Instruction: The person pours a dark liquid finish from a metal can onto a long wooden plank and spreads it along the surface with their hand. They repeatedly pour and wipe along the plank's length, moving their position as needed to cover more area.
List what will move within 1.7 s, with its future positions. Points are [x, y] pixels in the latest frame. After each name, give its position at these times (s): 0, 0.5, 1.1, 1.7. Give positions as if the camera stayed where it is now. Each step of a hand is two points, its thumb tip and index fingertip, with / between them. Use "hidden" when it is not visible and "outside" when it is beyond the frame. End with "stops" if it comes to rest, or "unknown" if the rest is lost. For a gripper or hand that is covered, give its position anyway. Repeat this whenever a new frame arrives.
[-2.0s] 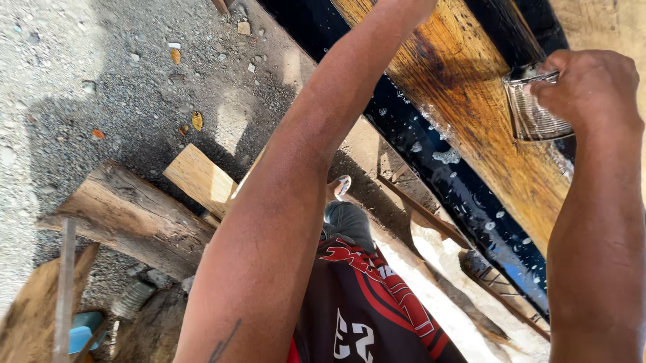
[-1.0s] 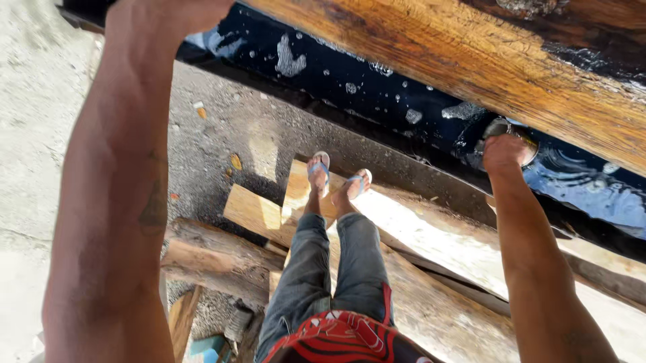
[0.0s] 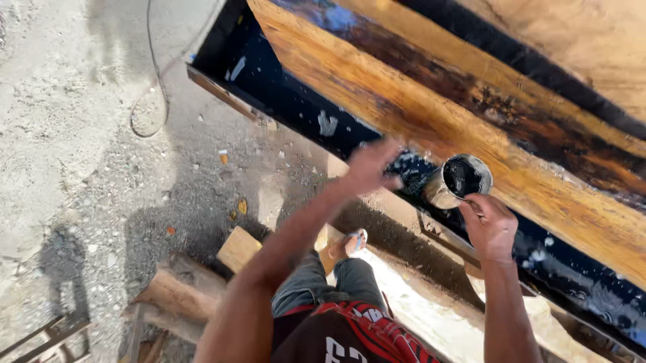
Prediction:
ribbed metal can: [459, 180] [399, 136] [362, 109] [382, 78]
left hand: [401, 176]/[402, 126] [399, 175]/[374, 102] [361, 143]/[341, 78] [369, 110]/[368, 42]
right hand: [461, 202]/[467, 196] [396, 161]/[404, 156] [531, 163]/[600, 122] [519, 173]/[623, 128]

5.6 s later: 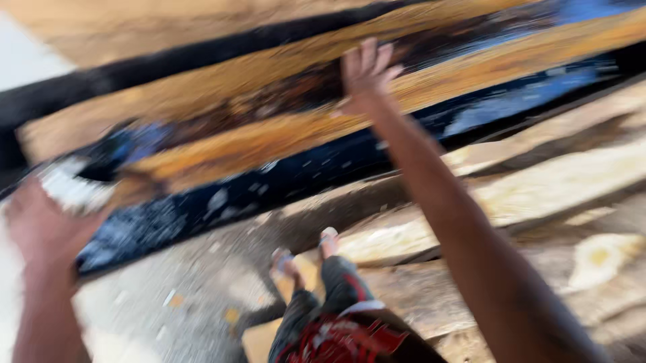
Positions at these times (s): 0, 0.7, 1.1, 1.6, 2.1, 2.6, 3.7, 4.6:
ribbed metal can: [79, 185] [122, 145] [153, 132] [213, 118] [230, 118] [268, 172] [364, 153] [327, 162]
left hand: [106, 215]/[48, 195] [134, 183]/[81, 120] [162, 171]/[123, 112] [217, 155]/[199, 84] [232, 156]/[212, 82] [274, 204]/[244, 147] [190, 146]/[165, 126] [255, 271]/[240, 263]
right hand: [332, 117]/[353, 44] [337, 109]/[352, 45] [330, 112]/[350, 41] [334, 114]/[354, 43] [331, 115]/[352, 45] [337, 113]/[354, 48] [375, 168]/[376, 163] [339, 166]/[338, 166]

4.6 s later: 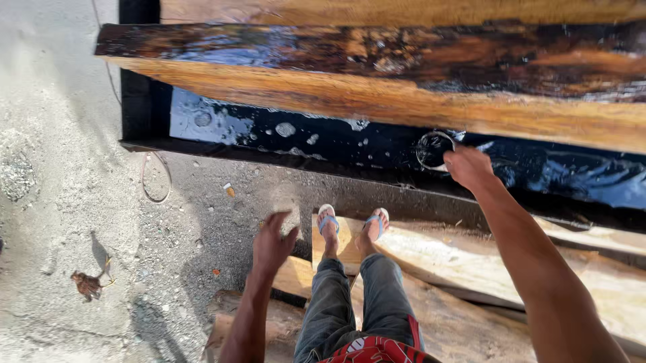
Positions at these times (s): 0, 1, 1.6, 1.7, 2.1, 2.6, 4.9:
ribbed metal can: [436, 151] outside [627, 5] [613, 4] [508, 0] outside [474, 167]
left hand: [297, 226]/[289, 210] [334, 12]/outside [335, 7]/outside [334, 7]/outside [337, 6]/outside [331, 9]/outside [323, 23]/outside
right hand: [447, 164]/[446, 163] outside [619, 36]/[629, 6] [611, 36]/[622, 1] [522, 14]/outside outside [474, 185]/[487, 173]

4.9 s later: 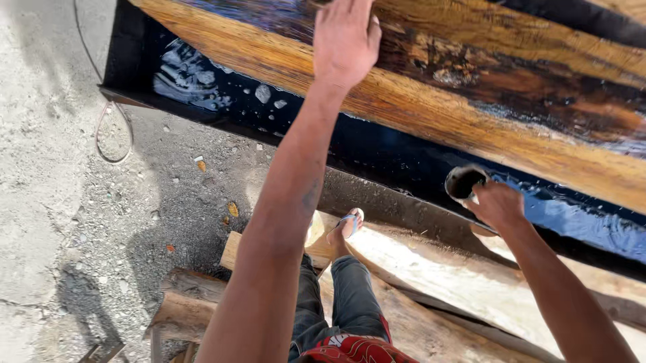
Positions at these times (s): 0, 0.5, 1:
ribbed metal can: [466, 186] [462, 172] [430, 171]
right hand: [464, 202]/[476, 193] [441, 169]/[443, 171] [434, 182]/[438, 179]

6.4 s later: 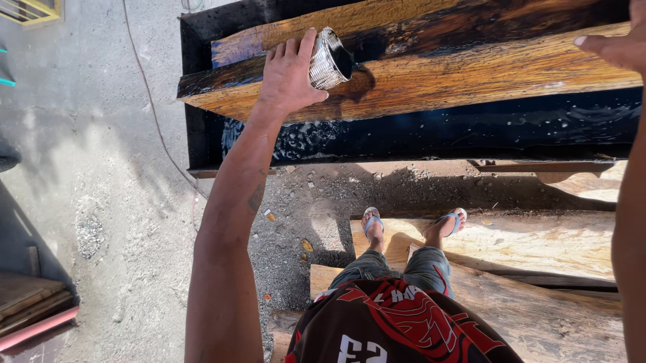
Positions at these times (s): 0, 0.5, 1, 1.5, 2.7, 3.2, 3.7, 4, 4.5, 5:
ribbed metal can: [329, 61] [360, 46] [397, 33] [440, 19] hidden outside outside outside [606, 118] [552, 124]
left hand: [323, 94]/[310, 29] [344, 82]/[350, 9] [374, 70]/outside [411, 57]/outside unknown
right hand: [559, 30]/outside [560, 34]/outside [567, 42]/[623, 21] [556, 50]/outside [557, 56]/[587, 0] outside outside outside [575, 112]/[594, 116] [560, 132]/[559, 126]

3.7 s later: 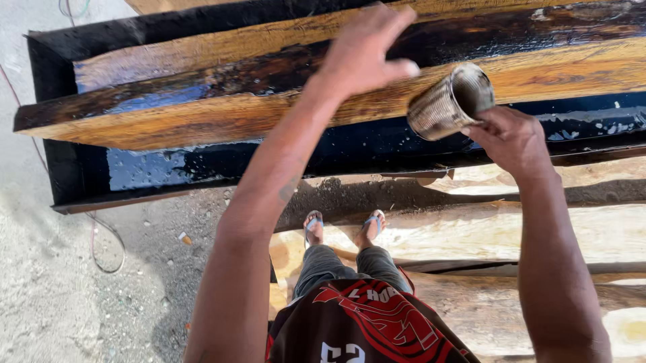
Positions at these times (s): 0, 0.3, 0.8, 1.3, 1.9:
ribbed metal can: [450, 102] [473, 144] [449, 134] [412, 139] [466, 137]
left hand: [408, 75]/[408, 14] [340, 60]/[326, 32] [337, 69]/[315, 82] [344, 61]/[326, 48] [358, 41]/[343, 25]
right hand: [469, 129]/[476, 120] [480, 160]/[481, 153] [428, 129]/[443, 131] [418, 146]/[418, 141] [479, 144]/[488, 131]

